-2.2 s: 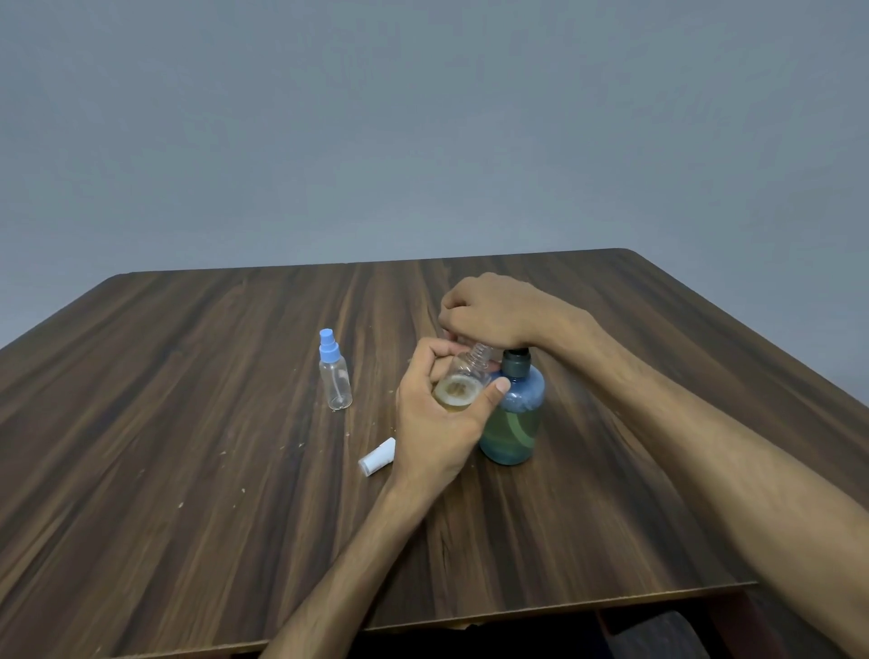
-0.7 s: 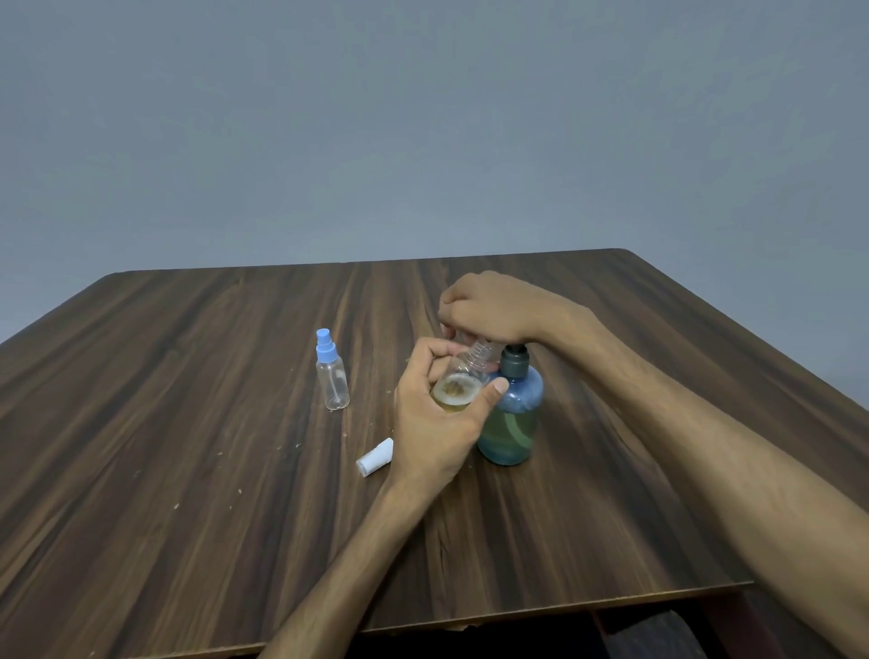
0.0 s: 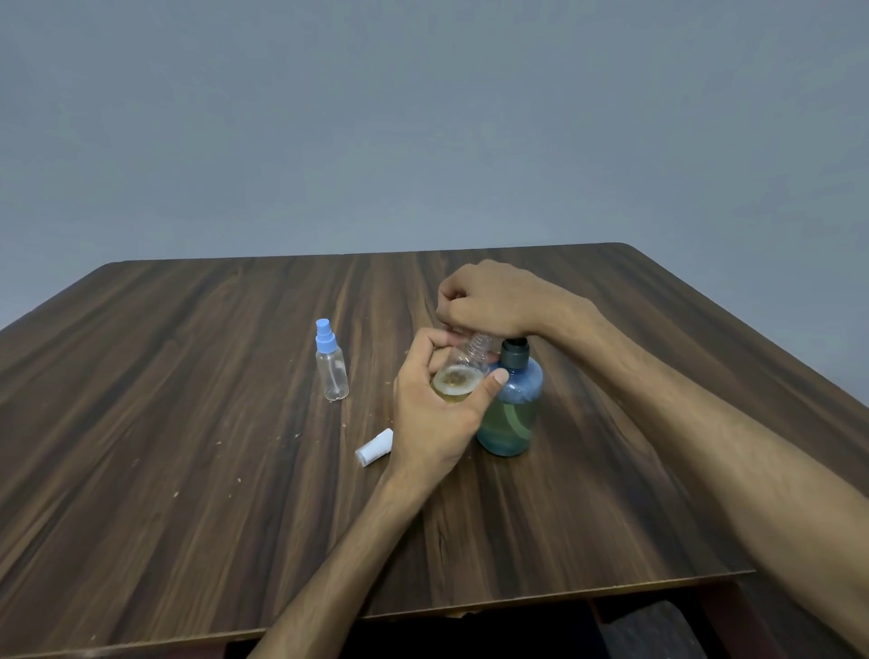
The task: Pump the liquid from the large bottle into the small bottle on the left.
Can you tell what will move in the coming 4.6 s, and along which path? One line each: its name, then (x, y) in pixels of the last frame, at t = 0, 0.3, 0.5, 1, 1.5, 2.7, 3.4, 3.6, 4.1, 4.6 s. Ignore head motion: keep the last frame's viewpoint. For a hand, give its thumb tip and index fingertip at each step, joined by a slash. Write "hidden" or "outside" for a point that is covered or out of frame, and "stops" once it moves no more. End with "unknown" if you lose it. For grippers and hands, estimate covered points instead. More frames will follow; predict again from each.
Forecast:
right hand: (444, 312)/(462, 326) (443, 306)/(459, 325) (441, 294)/(446, 319) (441, 306)/(451, 335) (441, 308)/(455, 335) (438, 309)/(454, 338) (439, 297)/(453, 326) (438, 303)/(456, 331) stops

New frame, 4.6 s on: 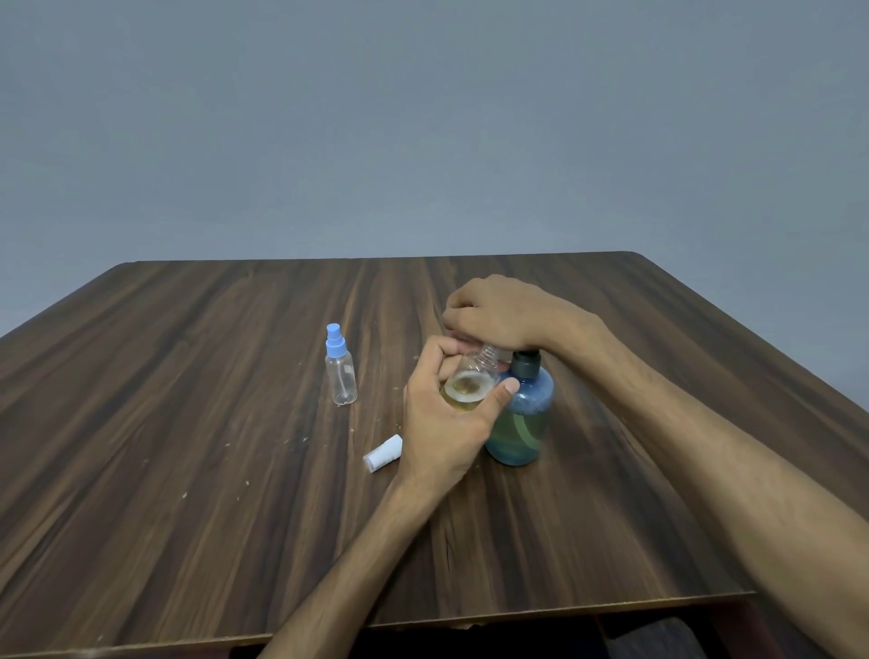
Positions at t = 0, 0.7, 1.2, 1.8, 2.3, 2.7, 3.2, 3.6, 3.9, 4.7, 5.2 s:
right hand: (447, 312)/(464, 341) (447, 312)/(462, 341) (446, 316)/(463, 344) (442, 309)/(459, 337) (447, 303)/(467, 333) (442, 310)/(465, 338) (440, 298)/(461, 329) (438, 310)/(463, 340) (439, 310)/(462, 339) (431, 301)/(463, 340) (420, 280)/(448, 330)

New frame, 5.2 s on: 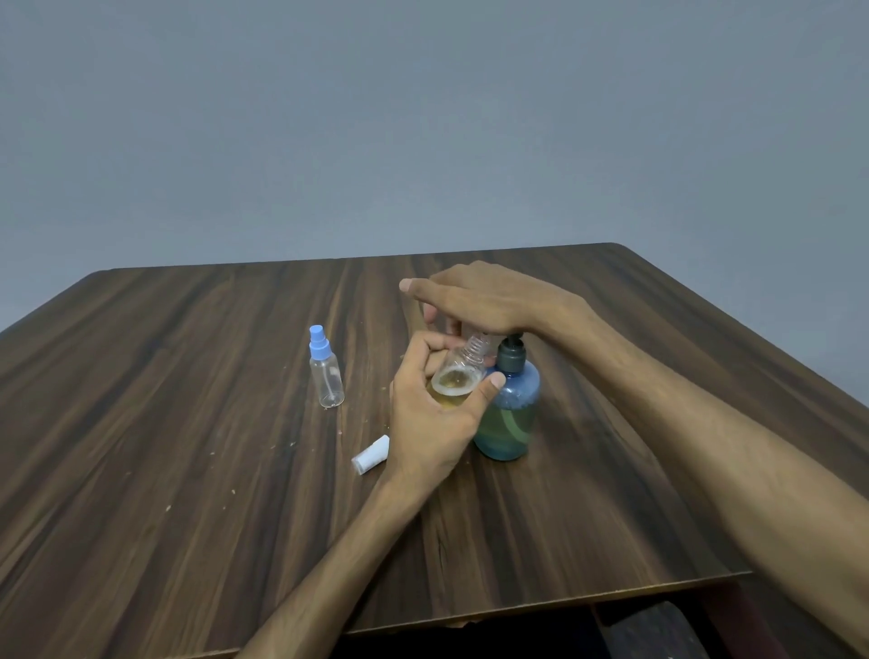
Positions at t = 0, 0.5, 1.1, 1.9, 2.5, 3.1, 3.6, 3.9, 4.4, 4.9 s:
right hand: (403, 278)/(433, 327) (404, 293)/(455, 338) (404, 292)/(453, 336) (404, 290)/(455, 338) (406, 291)/(446, 334) (410, 300)/(449, 339) (404, 289)/(439, 327) (400, 288)/(438, 330) (400, 285)/(442, 331) (397, 294)/(457, 335)

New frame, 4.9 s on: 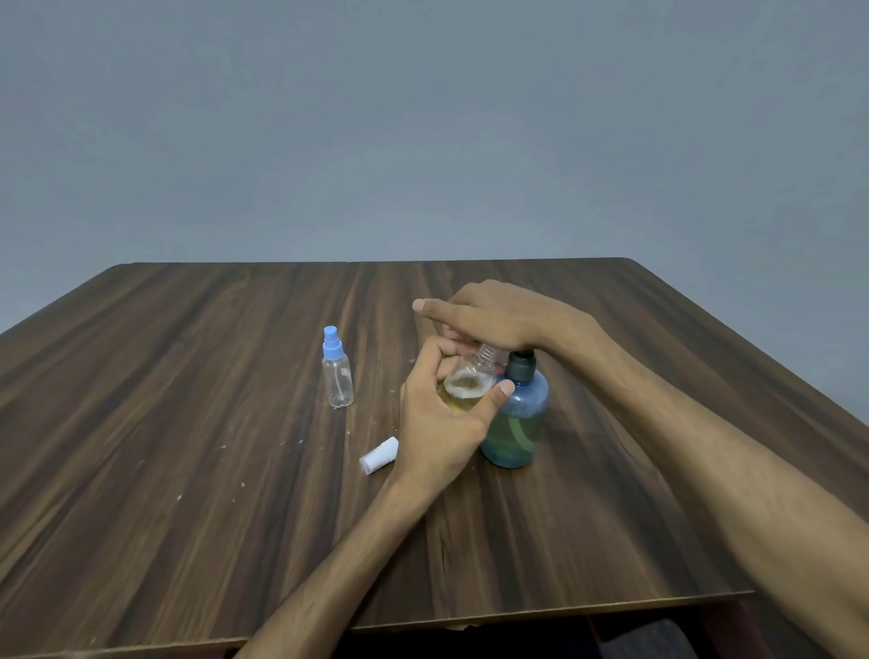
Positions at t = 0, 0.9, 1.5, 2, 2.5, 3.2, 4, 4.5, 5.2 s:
right hand: (412, 299)/(469, 342) (412, 291)/(463, 339) (412, 291)/(458, 342) (412, 299)/(460, 347) (409, 296)/(463, 342) (451, 323)/(475, 339) (456, 328)/(477, 338) (450, 316)/(463, 346) (448, 316)/(466, 344)

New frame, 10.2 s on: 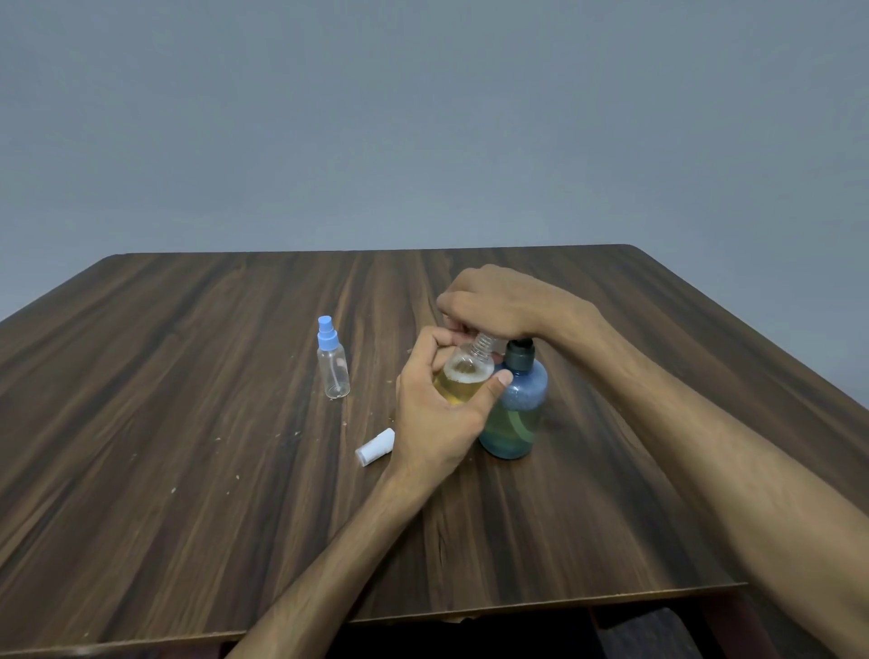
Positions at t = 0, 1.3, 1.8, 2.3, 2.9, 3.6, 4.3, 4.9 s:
right hand: (445, 306)/(465, 336) (449, 303)/(467, 338) (450, 298)/(464, 332) (444, 306)/(464, 336) (444, 299)/(462, 333) (445, 301)/(463, 336) (457, 296)/(455, 329) (461, 288)/(468, 321)

